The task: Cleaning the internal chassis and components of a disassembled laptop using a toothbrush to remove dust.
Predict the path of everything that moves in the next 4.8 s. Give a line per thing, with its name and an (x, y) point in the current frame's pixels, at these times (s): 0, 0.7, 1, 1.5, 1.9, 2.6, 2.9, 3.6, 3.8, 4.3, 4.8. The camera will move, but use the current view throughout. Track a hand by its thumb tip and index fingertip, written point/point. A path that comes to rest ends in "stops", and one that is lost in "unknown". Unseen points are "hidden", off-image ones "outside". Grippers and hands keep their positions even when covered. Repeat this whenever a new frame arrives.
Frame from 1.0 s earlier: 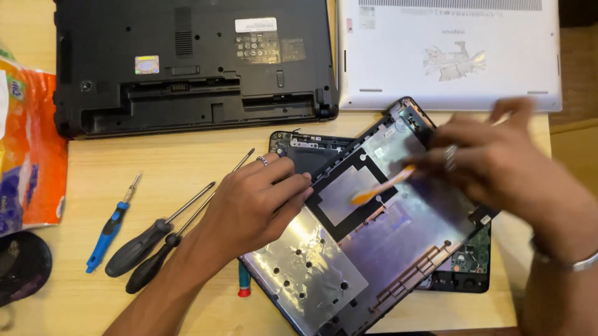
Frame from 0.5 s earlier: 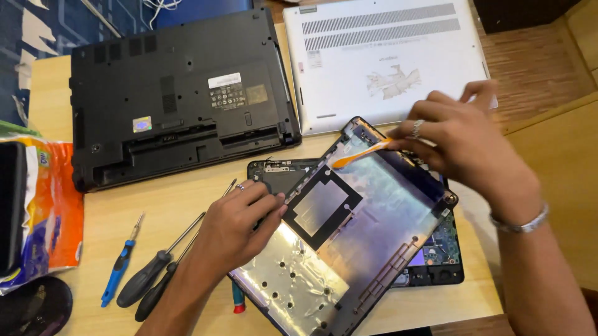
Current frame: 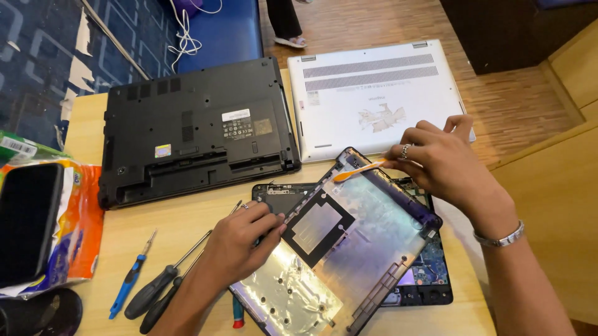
orange and white toothbrush: (377, 164) (382, 184) (423, 166) (430, 185) (472, 93) (455, 99) (419, 107) (368, 142) (329, 181) (376, 130) (455, 100)
laptop bottom cover with silver lining: (335, 250) (333, 257) (330, 265) (335, 262) (333, 206) (260, 133) (258, 134) (235, 121) (236, 120) (248, 128) (321, 168)
left hand: (283, 227)/(278, 228) (280, 230)/(277, 226) (280, 227)/(270, 227) (267, 226)/(250, 238) (212, 225)/(249, 189) (202, 206)/(192, 171) (212, 205)/(192, 167) (190, 199)/(163, 166) (192, 200)/(166, 165) (199, 201)/(177, 165) (223, 212)/(238, 183)
right hand: (387, 166)/(395, 164) (394, 186)/(388, 185) (437, 174)/(436, 188) (416, 207)/(443, 215) (434, 127)/(463, 132) (432, 110)/(434, 125) (426, 122)/(413, 127) (369, 156)/(383, 156) (336, 195)/(345, 188) (394, 140)/(391, 149) (435, 112)/(416, 120)

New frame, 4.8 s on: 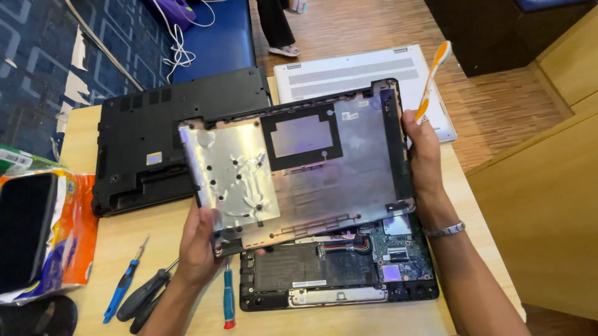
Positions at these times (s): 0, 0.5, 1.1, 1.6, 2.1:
orange and white toothbrush: (425, 98) (453, 98) (451, 96) (455, 90) (452, 90)
laptop bottom cover with silver lining: (301, 168) (330, 159) (338, 156) (334, 156) (332, 159)
left hand: (206, 213)/(224, 186) (217, 213)/(233, 188) (247, 226)/(253, 212) (248, 226)/(251, 210) (245, 224)/(248, 209)
right hand: (407, 110)/(391, 119) (419, 113)/(437, 120) (435, 109)/(415, 108) (444, 112)/(423, 116) (441, 112)/(425, 118)

